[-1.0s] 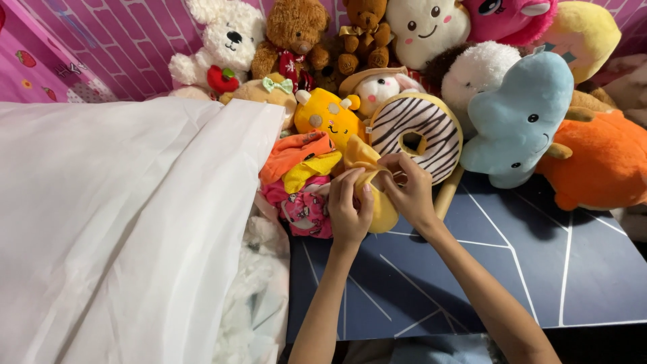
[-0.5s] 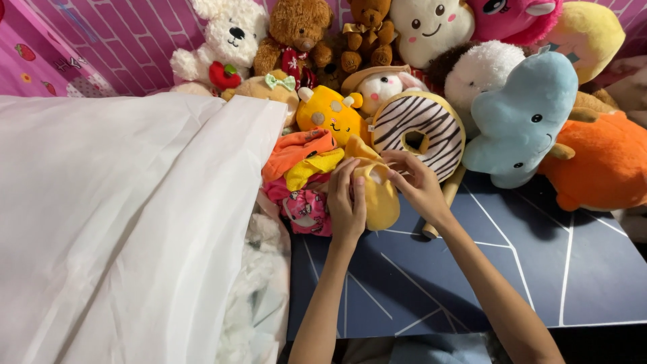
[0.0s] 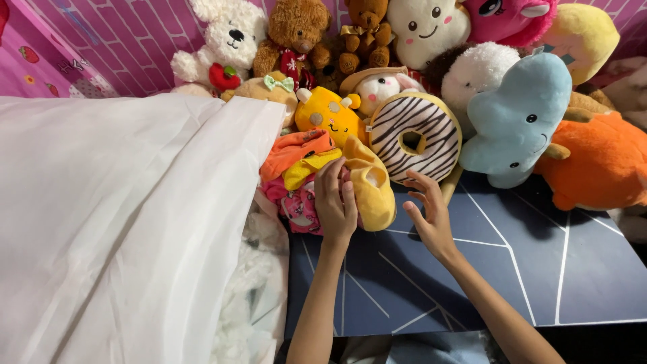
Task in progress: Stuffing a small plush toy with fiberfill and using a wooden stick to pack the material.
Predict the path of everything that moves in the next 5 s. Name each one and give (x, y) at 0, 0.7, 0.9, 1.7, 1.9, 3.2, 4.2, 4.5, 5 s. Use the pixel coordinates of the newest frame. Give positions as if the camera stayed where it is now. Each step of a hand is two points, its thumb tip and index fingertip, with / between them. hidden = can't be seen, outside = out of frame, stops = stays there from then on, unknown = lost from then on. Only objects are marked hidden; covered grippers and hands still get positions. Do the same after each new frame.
yellow unstuffed plush toy: (370, 188) (365, 189) (365, 189) (365, 189) (365, 189) (365, 189) (389, 183) (391, 184) (388, 193)
tuft of white fiberfill: hidden hidden hidden (259, 250) (263, 249) (379, 229) (427, 163) (451, 166) (402, 179)
left hand: (347, 182)/(344, 158) (316, 342)/(314, 304) outside/(302, 338) (255, 311)/(232, 268) (242, 292)/(219, 257) (290, 284)/(287, 279) (385, 161)/(377, 166) (398, 185)/(380, 177) (380, 179)/(382, 177)
right hand: (405, 199)/(410, 170) (332, 287)/(319, 272) (287, 305)/(278, 284) (268, 256)/(269, 261) (281, 250)/(268, 251) (381, 239)/(390, 210) (427, 163)/(428, 138) (448, 166)/(448, 143) (402, 181)/(388, 153)

